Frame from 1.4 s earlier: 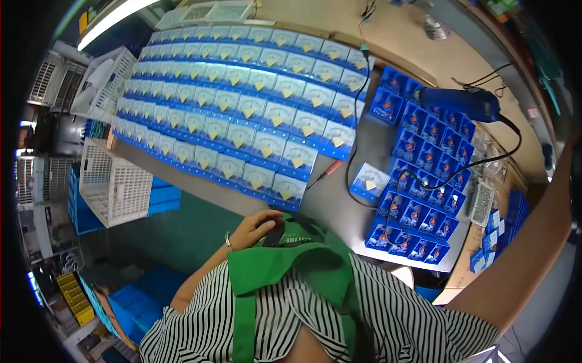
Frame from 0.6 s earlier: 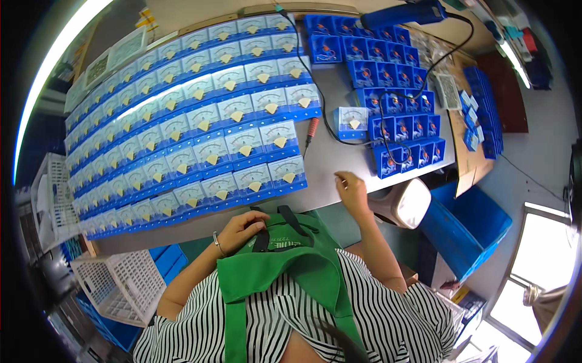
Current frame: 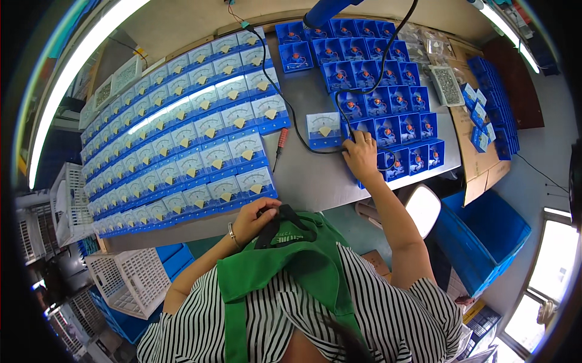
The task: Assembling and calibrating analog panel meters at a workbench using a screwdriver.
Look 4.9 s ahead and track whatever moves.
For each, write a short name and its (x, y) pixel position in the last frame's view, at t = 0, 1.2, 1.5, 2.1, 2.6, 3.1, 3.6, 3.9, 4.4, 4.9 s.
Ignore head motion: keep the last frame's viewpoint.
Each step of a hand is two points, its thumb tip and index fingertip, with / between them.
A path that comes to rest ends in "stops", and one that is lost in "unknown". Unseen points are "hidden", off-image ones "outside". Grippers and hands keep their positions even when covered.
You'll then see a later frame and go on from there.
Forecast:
red-handled screwdriver: (281, 143) (281, 143) (281, 143) (279, 156) (306, 174) (350, 157) (334, 137) (332, 141) (325, 146) (326, 156)
black power cable: (350, 127) (362, 92) outside (374, 42) stops
blue analog panel meter: (325, 130) (325, 130) (325, 130) (325, 130) (325, 131) (314, 140) (305, 148) (303, 151) (298, 158) (283, 156)
left hand: (274, 213)/(278, 205) (342, 112)/(344, 85) outside (257, 141)/(262, 127) (316, 142)/(318, 117) (308, 152)/(305, 117) (301, 162)/(296, 124) (291, 156)/(295, 123) (285, 162)/(289, 130) (275, 161)/(279, 129)
right hand: (346, 153)/(346, 145) (393, 107)/(373, 79) outside (282, 149)/(276, 144) (316, 185)/(310, 169) (341, 147)/(336, 152) (322, 146)/(322, 119) (319, 148)/(322, 122) (312, 155)/(317, 128) (315, 151)/(313, 150)

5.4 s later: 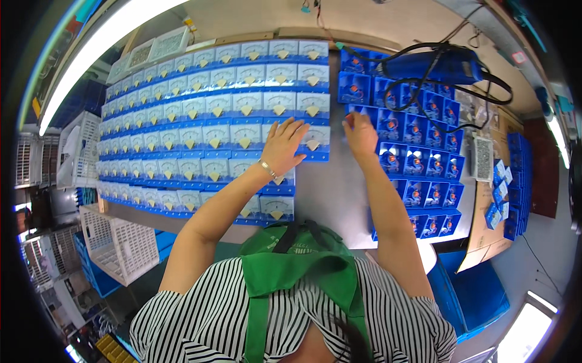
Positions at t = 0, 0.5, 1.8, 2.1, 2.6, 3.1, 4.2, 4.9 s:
red-handled screwdriver: (349, 122) (345, 197) (295, 228) (294, 235) (339, 219) hidden (312, 245) (309, 234)
blue analog panel meter: (314, 143) (323, 166) (317, 184) (317, 187) (328, 175) (360, 154) (356, 162) (356, 162)
blue analog panel meter: (313, 109) (313, 109) (313, 109) (313, 109) (313, 109) (310, 111) (329, 195) (327, 190)
left hand: (301, 156)/(306, 127) (314, 176)/(319, 135) (306, 199)/(311, 140) (305, 203)/(311, 144) (312, 187)/(318, 143) (301, 123)/(304, 95) (319, 209)/(334, 147) unknown
right hand: (343, 121)/(352, 118) (336, 186)/(335, 185) (327, 193)/(322, 182) (325, 195)/(320, 188) (341, 183)/(343, 192) (345, 167)/(353, 164) (334, 197)/(330, 190) (329, 197)/(327, 186)

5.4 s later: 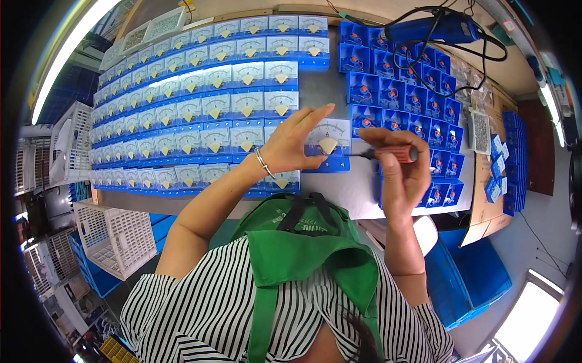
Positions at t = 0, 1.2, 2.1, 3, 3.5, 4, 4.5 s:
red-handled screwdriver: (387, 154) (354, 186) (356, 184) (356, 194) (359, 178) (363, 162) (331, 193)
blue analog panel meter: (326, 145) (328, 159) (325, 161) (329, 160) (367, 157) stops
blue analog panel meter: (314, 53) (314, 53) (314, 53) (314, 53) (314, 53) (327, 69) (343, 153)
left hand: (320, 159)/(332, 107) (319, 171)/(338, 122) (318, 174)/(335, 124) (321, 175)/(334, 124) (308, 97)/(315, 75) (320, 79)/(326, 52) (335, 166)/(347, 108)
right hand: (378, 154)/(386, 132) (340, 191)/(343, 168) (340, 190)/(353, 177) (354, 171)/(351, 175) (353, 166)/(359, 164) (355, 160)/(356, 152) (347, 162)/(344, 153)

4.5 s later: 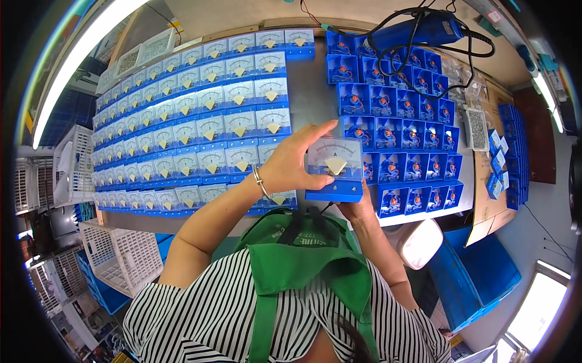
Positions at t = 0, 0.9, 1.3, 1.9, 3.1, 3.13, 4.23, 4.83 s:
red-handled screwdriver: (326, 208) hidden hidden (361, 176) (341, 197) (342, 198) (359, 217) (362, 202)
blue analog panel meter: (334, 169) (332, 164) (327, 165) (319, 172) (316, 177) (316, 176) (362, 209) (364, 203)
left hand: (327, 182)/(335, 123) (326, 180)/(329, 121) (320, 178)/(322, 120) (314, 185)/(324, 133) (309, 191)/(323, 141) (309, 191)/(322, 142) (312, 173)/(322, 141) (286, 53)/(290, 33)
right hand: (340, 176)/(337, 167) (342, 179)/(338, 176) (335, 183)/(334, 178) (357, 178)/(366, 162) (329, 202)/(336, 184) (330, 205)/(333, 187) (350, 215)/(359, 217) (355, 198)/(359, 193)

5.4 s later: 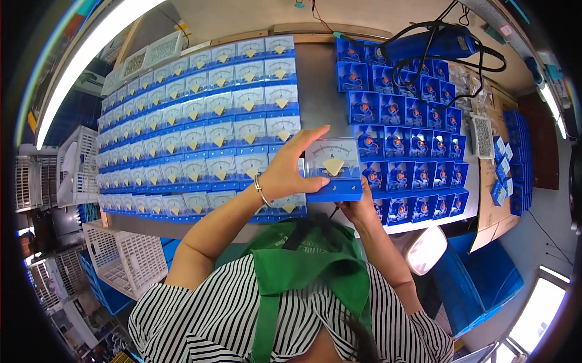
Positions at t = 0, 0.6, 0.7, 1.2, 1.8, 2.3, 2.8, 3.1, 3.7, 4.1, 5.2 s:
red-handled screwdriver: (335, 211) (354, 196) (358, 193) (377, 176) (352, 196) (344, 214) (347, 199) (356, 197) (354, 194) (341, 201) (302, 223)
blue analog panel meter: (333, 169) (326, 194) (326, 192) (312, 181) (319, 194) (319, 196) (317, 191) (315, 189) (318, 168) (323, 75) (315, 54)
blue analog panel meter: (288, 206) (288, 206) (288, 206) (288, 206) (288, 206) (288, 206) (288, 206) (288, 206) (288, 206) (289, 205) (297, 185)
left hand: (322, 183)/(328, 129) (321, 202)/(325, 140) (321, 201)/(325, 140) (310, 192)/(316, 140) (314, 201)/(325, 148) (315, 205)/(325, 153) (314, 203)/(322, 150) (312, 201)/(318, 149) (313, 179)/(311, 130) (282, 209)/(290, 179) (280, 198)/(285, 142)
right hand: (338, 179)/(338, 179) (335, 197)/(334, 186) (335, 197)/(334, 186) (366, 183)/(363, 169) (349, 199)/(353, 181) (330, 218)/(338, 203) (336, 203)/(351, 187) (346, 200)/(353, 188) (352, 170)/(350, 175) (313, 92)/(319, 90) (305, 196)/(302, 190)

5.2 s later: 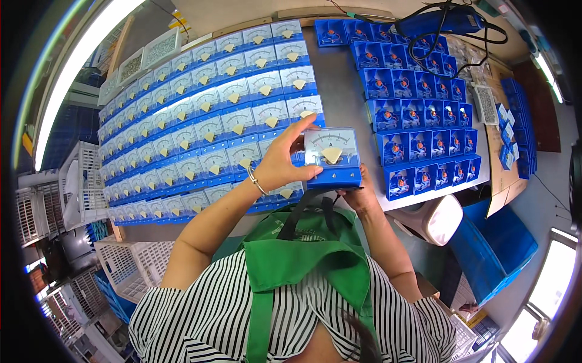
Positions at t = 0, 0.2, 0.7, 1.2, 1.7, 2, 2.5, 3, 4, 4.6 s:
red-handled screwdriver: (337, 198) (336, 197) (334, 194) (350, 184) (369, 173) (383, 165) (362, 187) (343, 213) (352, 193) (378, 188)
blue analog panel meter: (332, 159) (332, 162) (333, 155) (333, 183) (326, 179) (308, 170) (317, 187) (317, 193) hidden (315, 176)
left hand: (318, 173)/(315, 117) (318, 177)/(316, 119) (318, 170)/(317, 104) unknown
right hand: (338, 171)/(334, 165) (338, 169)/(333, 162) (341, 156)/(335, 151) (338, 189)/(335, 178) (342, 181)/(337, 173) (371, 167)/(373, 150) (357, 190)/(368, 168) (335, 223)/(336, 203) (345, 196)/(353, 180) (384, 170)/(377, 165)

